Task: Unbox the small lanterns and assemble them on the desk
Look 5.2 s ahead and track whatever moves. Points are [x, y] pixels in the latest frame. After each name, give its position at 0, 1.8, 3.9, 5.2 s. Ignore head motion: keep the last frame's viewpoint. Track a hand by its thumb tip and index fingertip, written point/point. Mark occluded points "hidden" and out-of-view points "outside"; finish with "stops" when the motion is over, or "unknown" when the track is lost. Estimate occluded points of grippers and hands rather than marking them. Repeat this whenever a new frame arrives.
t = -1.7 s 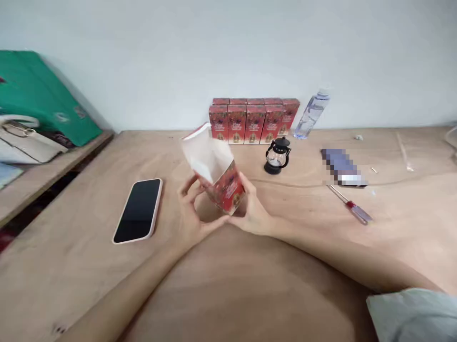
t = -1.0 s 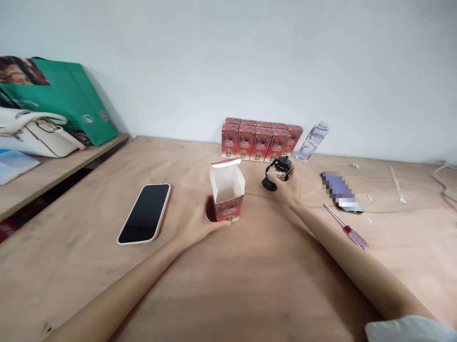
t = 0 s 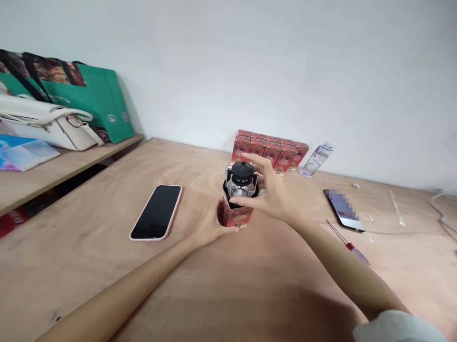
red lantern box: [236, 209] [241, 210] [248, 207] hidden
right hand: [234, 201]/[243, 159] [254, 204]/[239, 199] [238, 225]/[236, 201] unknown

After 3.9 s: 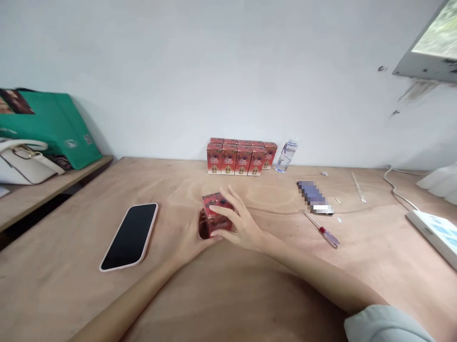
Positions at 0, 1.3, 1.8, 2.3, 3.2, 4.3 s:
red lantern box: [216, 214] hidden [264, 161] [259, 159] [259, 165] [259, 165]
red lantern box: [214, 160] [214, 160] [208, 157] [201, 154] [202, 163] [202, 163]
row of red boxes: [242, 157] [242, 157] [237, 155] [230, 153] [232, 159] [232, 159]

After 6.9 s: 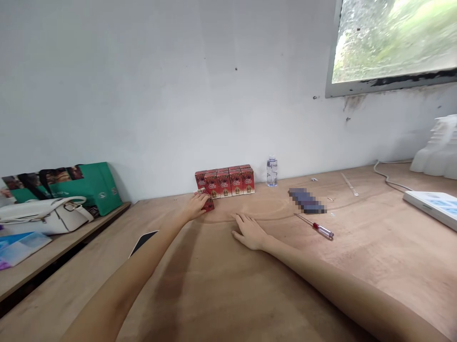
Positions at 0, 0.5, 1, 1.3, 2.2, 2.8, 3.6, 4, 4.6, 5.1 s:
red lantern box: [207, 203] [222, 216] [231, 219] [228, 220] [222, 221] [219, 221] [213, 209] [211, 204] [220, 214] [224, 219]
small gold lantern: hidden hidden hidden hidden hidden hidden [257, 194] [262, 208] [261, 213] [261, 213]
left hand: [204, 211]/[210, 199] [220, 220]/[229, 203] [225, 234]/[216, 208] [219, 231]/[218, 214] [219, 230]/[213, 214] [218, 228]/[209, 213] unknown
right hand: [235, 233]/[231, 216] [228, 236]/[227, 211] [242, 214]/[245, 209] [244, 213]/[239, 209] [254, 215]/[246, 205] [242, 218]/[245, 227] [275, 184]/[275, 188] [270, 187]/[271, 190] [243, 222]/[245, 209] [231, 239]/[233, 226]

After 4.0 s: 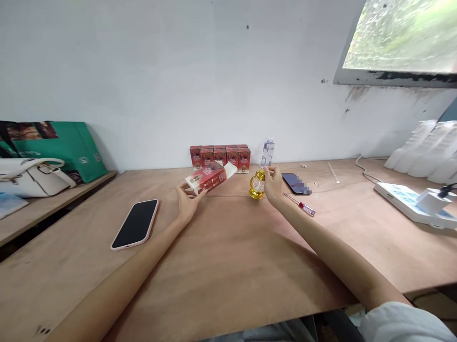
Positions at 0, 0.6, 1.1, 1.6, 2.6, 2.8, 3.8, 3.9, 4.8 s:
red lantern box: [208, 178] [217, 188] [220, 192] [221, 190] [215, 191] [215, 191] [221, 192] [221, 191] [226, 192]
left hand: [206, 190]/[189, 184] [212, 201]/[213, 193] [221, 208]/[223, 198] [215, 204]/[222, 195] [213, 206]/[228, 200] [218, 208]/[221, 204] [216, 213]/[227, 194] stops
right hand: [266, 167]/[266, 170] [237, 196]/[241, 185] [225, 210]/[227, 200] [233, 208]/[232, 204] [239, 201]/[235, 190] [234, 207]/[228, 194] [230, 206]/[227, 196] [228, 205]/[225, 196] [234, 210]/[226, 195]

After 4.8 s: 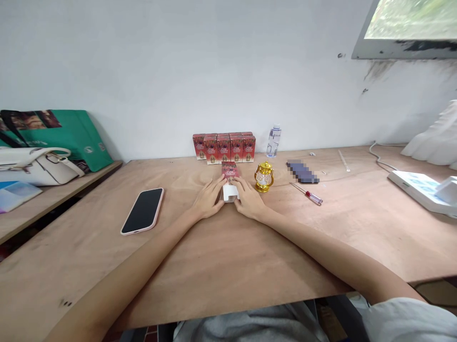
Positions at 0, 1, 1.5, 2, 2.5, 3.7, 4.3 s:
red lantern box: [230, 180] [228, 185] [205, 171] [217, 177] [176, 171] [175, 164] [175, 164]
small gold lantern: [264, 177] [264, 177] [264, 177] [262, 175] [245, 181] [240, 183] [241, 186]
left hand: [221, 200]/[228, 180] [233, 207]/[234, 192] [194, 187]/[199, 171] [214, 193]/[222, 191] [180, 183]/[184, 183] [228, 173]/[226, 179] [236, 174]/[230, 182]
right hand: [238, 198]/[230, 183] [240, 201]/[238, 197] [250, 186]/[252, 168] [256, 183]/[262, 169] [241, 189]/[244, 177] [238, 191]/[240, 182] [238, 197]/[239, 188]

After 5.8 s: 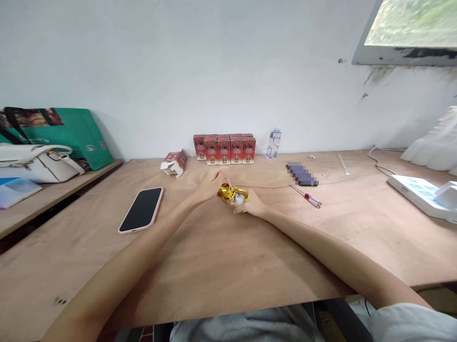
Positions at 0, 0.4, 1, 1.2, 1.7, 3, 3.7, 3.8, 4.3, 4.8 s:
small gold lantern: [233, 195] [235, 191] [251, 177] [250, 176] [245, 178] [242, 183] [238, 188] [239, 188] [241, 183] [233, 193]
left hand: [229, 168]/[220, 180] [225, 165]/[216, 179] [212, 180]/[213, 184] [217, 179]/[221, 184] [223, 191]/[225, 190] [238, 195]/[239, 189] [233, 190]/[234, 190] [230, 189]/[233, 189] [222, 182]/[222, 185] [235, 198]/[239, 180]
right hand: [233, 211]/[227, 199] [232, 207]/[231, 196] [246, 182]/[250, 180] [247, 180]/[249, 179] [247, 176]/[245, 178] [248, 177]/[240, 179] [245, 178]/[244, 179] [245, 178]/[245, 179] [251, 176]/[247, 179] [241, 180]/[236, 181]

